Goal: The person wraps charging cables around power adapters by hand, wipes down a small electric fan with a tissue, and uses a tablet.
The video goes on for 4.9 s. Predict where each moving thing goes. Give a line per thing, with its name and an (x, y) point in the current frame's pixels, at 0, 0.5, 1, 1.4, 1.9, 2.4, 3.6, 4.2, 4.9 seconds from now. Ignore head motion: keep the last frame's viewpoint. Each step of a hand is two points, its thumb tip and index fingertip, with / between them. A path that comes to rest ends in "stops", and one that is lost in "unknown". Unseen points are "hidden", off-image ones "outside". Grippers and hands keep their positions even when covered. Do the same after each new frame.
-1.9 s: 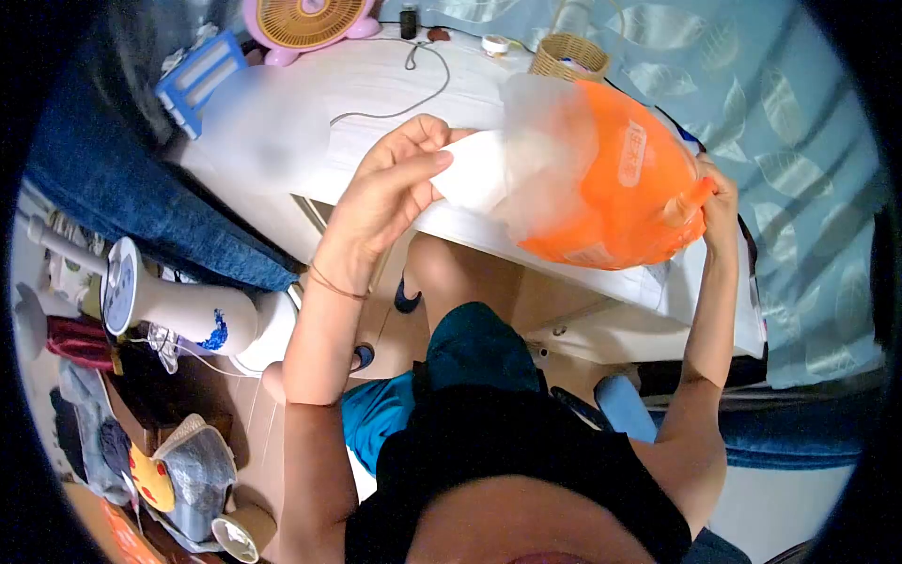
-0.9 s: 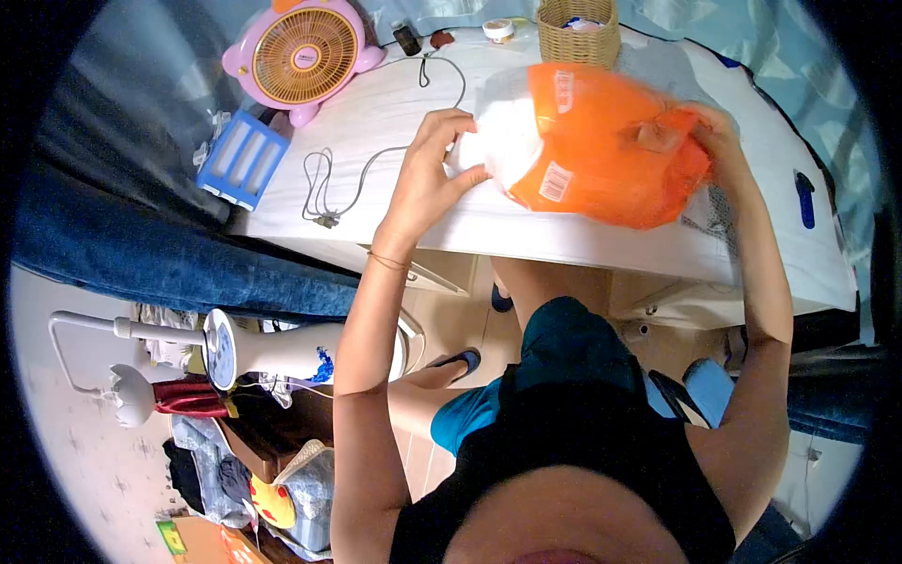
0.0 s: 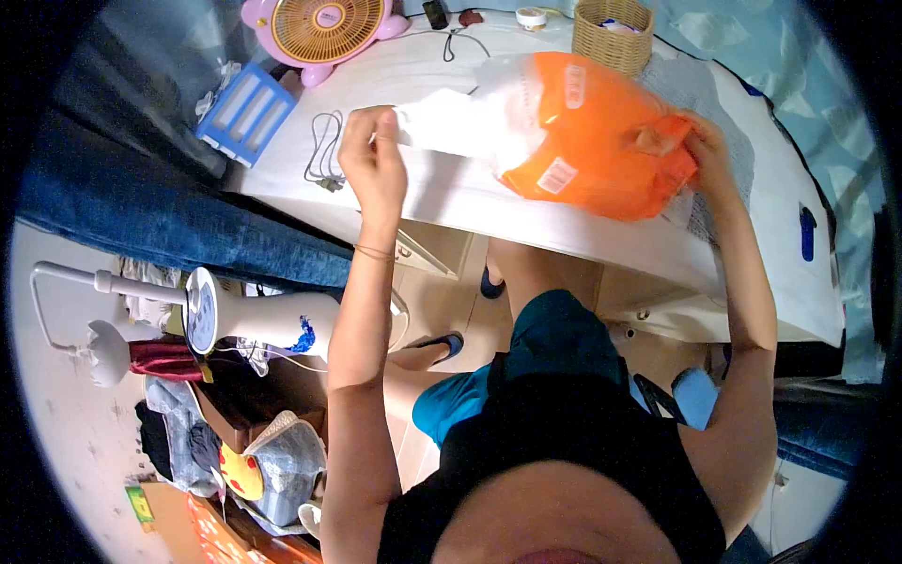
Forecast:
orange plastic tissue pack: (592, 135) (810, 159) (802, 191) stops
white tissue: (444, 124) (402, 106) (447, 134) (411, 153) (419, 131) (412, 146) (334, 254) (348, 256) (399, 231)
flat white tissue sheet: hidden (457, 100) (507, 133) (503, 99) (560, 94) (610, 92) stops
pink and orange electric fan with cord: (326, 18) (326, 18) (326, 18) (326, 18) (326, 18) (326, 18) (326, 18) (291, 43) (309, 45)
left hand: (388, 115)/(393, 118) (369, 130)/(385, 120) (421, 164)/(433, 159) (387, 189)/(393, 188) (402, 143)/(399, 137) (386, 162)/(383, 156) (315, 284)/(319, 293) (328, 282)/(337, 286) (374, 259)/(384, 263)
right hand: (679, 128)/(665, 115) (840, 202)/(834, 190) (609, 117)/(609, 89) (523, 105)/(534, 103) (530, 73)/(532, 51) (446, 45)/(446, 46) (383, 138)/(382, 130) (407, 166)/(409, 159) (380, 104)/(385, 43)

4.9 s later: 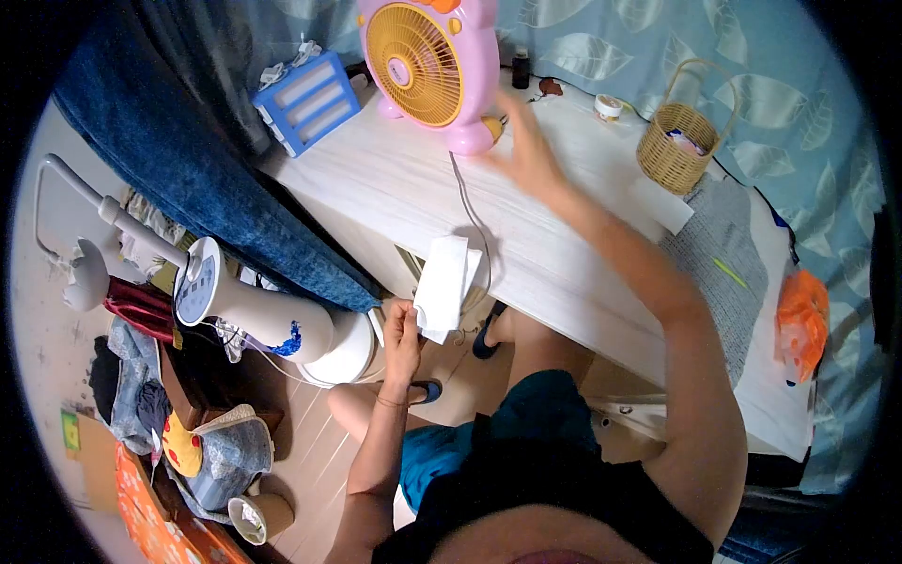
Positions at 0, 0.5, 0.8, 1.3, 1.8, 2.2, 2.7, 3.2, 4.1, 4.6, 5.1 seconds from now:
white tissue: (444, 286) (426, 306) (436, 296) (360, 286) (448, 192) outside (404, 20) (320, 70) (339, 33) (349, 16) (297, 77)
pink and orange electric fan with cord: (423, 66) (426, 73) (470, 114) (485, 129) (467, 126) (477, 118) (476, 112) (478, 112) (469, 114) (450, 117) (456, 123)
left hand: (412, 306)/(419, 312) (396, 328)/(404, 333) (415, 317)/(422, 321) (345, 296)/(350, 298) (432, 232)/(425, 213) (352, 104)/(359, 104) (362, 103)/(369, 103) (365, 108)/(365, 104) (365, 108)/(356, 109) stops
right hand: (471, 158)/(496, 97) (481, 78)/(505, 66) (576, 108)/(572, 83) (592, 111)/(595, 84) (474, 166)/(450, 150) (455, 49)/(447, 1) (411, 102)/(406, 42) (356, 129)/(338, 88) (300, 26)/(319, 22) (370, 39)/(364, 5) (342, 102)/(308, 73)

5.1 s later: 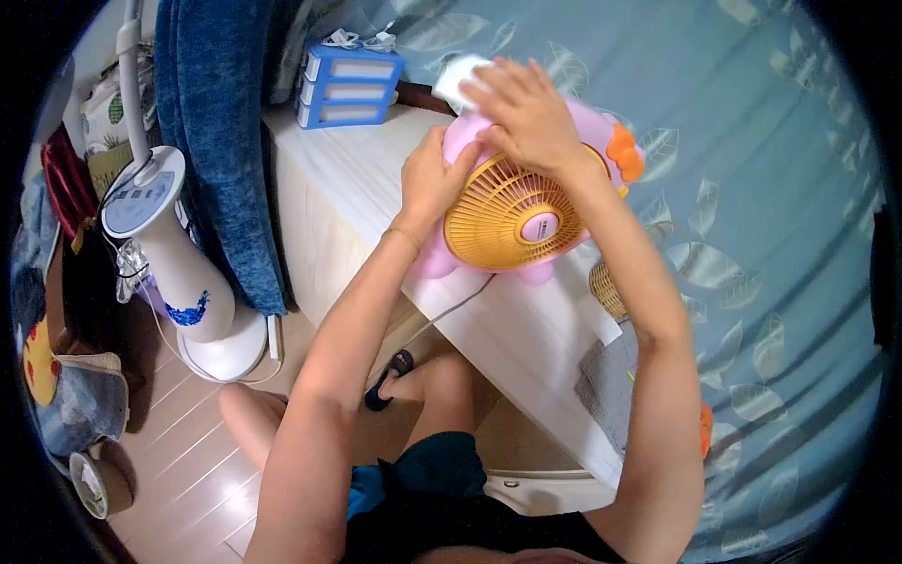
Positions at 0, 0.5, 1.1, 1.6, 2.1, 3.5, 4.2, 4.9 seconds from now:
white tissue: (462, 80) (581, 88) (622, 114) (582, 154) (595, 166) (631, 185) (631, 210) (635, 209)
pink and orange electric fan with cord: (521, 200) (531, 194) (524, 187) (515, 186) (521, 188) (526, 187) (524, 187) (541, 195)
left hand: (480, 147)/(456, 135) (479, 145)/(458, 135) (464, 123)/(462, 124) (459, 116)/(444, 103) (603, 105)/(566, 97) (611, 118)/(571, 99) (611, 118)/(572, 98) (487, 100)/(463, 68)
right hand: (480, 131)/(474, 85) (560, 118)/(585, 101) (592, 128)/(608, 114) (577, 192)/(590, 166) (561, 204)/(598, 173) (643, 165)/(630, 167) (610, 222)/(629, 205) (632, 224)/(633, 209)

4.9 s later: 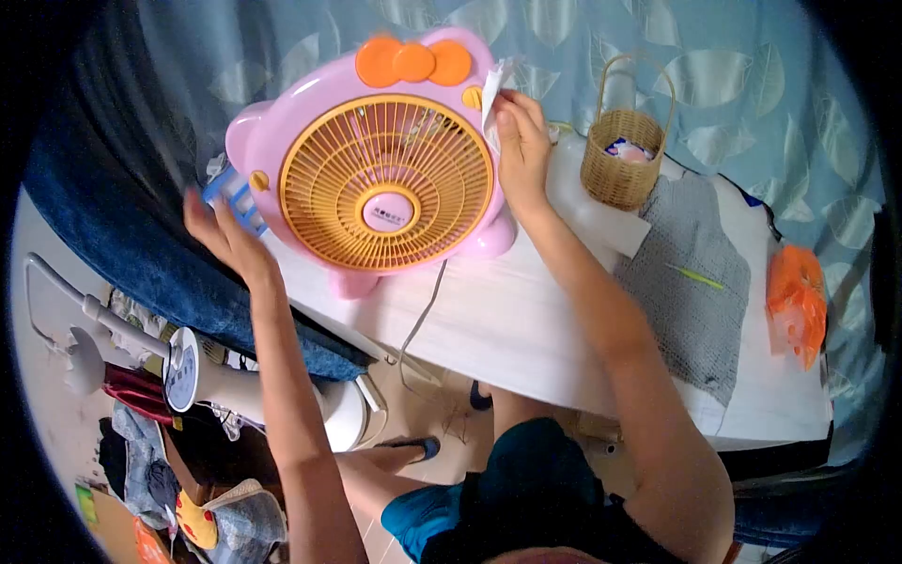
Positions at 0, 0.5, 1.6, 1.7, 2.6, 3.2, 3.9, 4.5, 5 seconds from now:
white tissue: (492, 93) (490, 100) (311, 169) (291, 238) (284, 259) (306, 209) (301, 225) (311, 224) (328, 254)
pink and orange electric fan with cord: (383, 176) (388, 185) (393, 193) (391, 190) (389, 194) (389, 196) (391, 196) (394, 192) (355, 196)
left hand: (218, 195)/(197, 188) (329, 267)/(326, 251) (335, 268)/(333, 255) (337, 268)/(332, 254) (334, 266)/(325, 254) (334, 266)/(326, 253) (335, 265)/(327, 253) (336, 263)/(330, 250) (317, 286)/(273, 266)
right hand: (501, 115)/(495, 93) (492, 98)/(500, 89) (328, 174)/(316, 174) (305, 234)/(295, 234) (300, 261)/(293, 258) (301, 189)/(294, 187) (326, 229)/(307, 230) (330, 214)/(299, 211) (344, 243)/(331, 231)

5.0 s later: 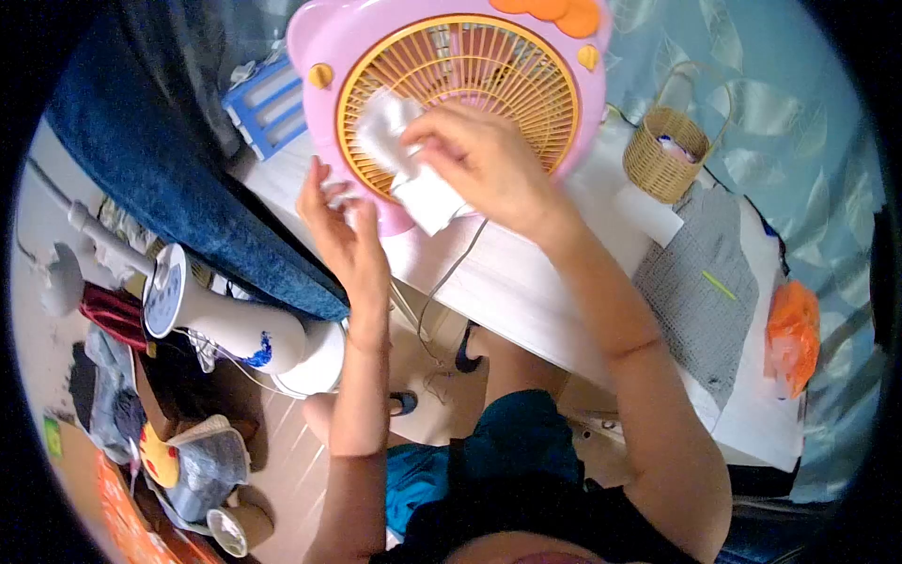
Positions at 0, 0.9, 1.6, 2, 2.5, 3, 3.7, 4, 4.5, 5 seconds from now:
white tissue: (406, 158) (471, 114) (498, 131) (539, 101) (522, 109) (499, 119) (495, 117) (536, 87) (506, 105) (485, 126)
pink and orange electric fan with cord: (457, 102) (467, 115) (474, 115) (469, 118) (463, 120) stops
left hand: (376, 195)/(319, 167) (483, 140)/(469, 87) (485, 143)/(505, 122) (522, 102)/(550, 82) (513, 109)/(538, 91) (486, 132)/(509, 108) (482, 136)/(501, 108) (525, 93)/(551, 71) (482, 126)/(517, 91) (466, 150)/(494, 118)
right hand: (428, 150)/(417, 133) (563, 94)/(595, 76) (567, 98)/(592, 83) stops

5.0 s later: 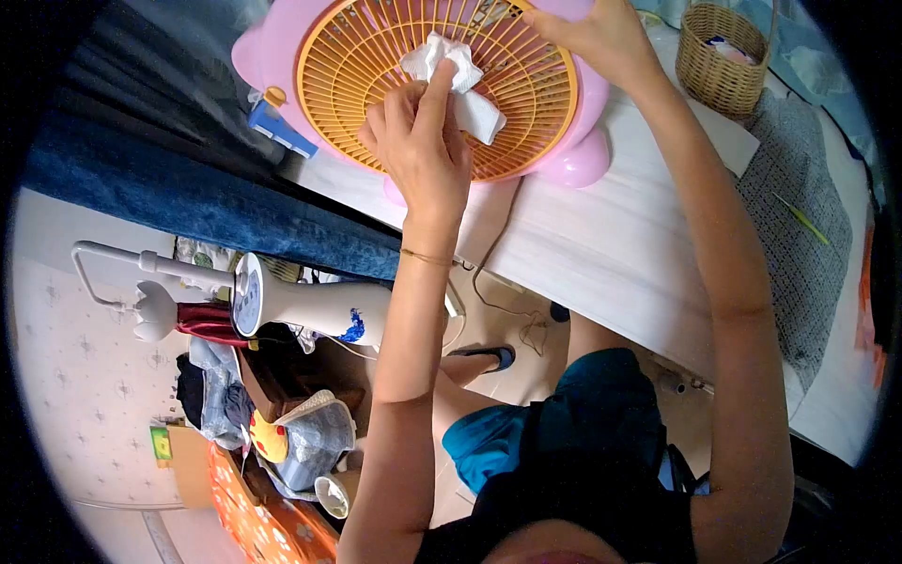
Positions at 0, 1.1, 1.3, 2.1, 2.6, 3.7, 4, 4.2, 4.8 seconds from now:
white tissue: (451, 79) (472, 44) (464, 58) (473, 19) (440, 76) (438, 89) (393, 15) (390, 37) (343, 53)
left hand: (443, 111)/(453, 68) (453, 73)/(470, 26) (445, 86)/(465, 39) (457, 34)/outside (430, 105)/(441, 61) (426, 126)/(429, 78) (375, 41)/outside (393, 71)/(390, 30) (331, 74)/(317, 38)

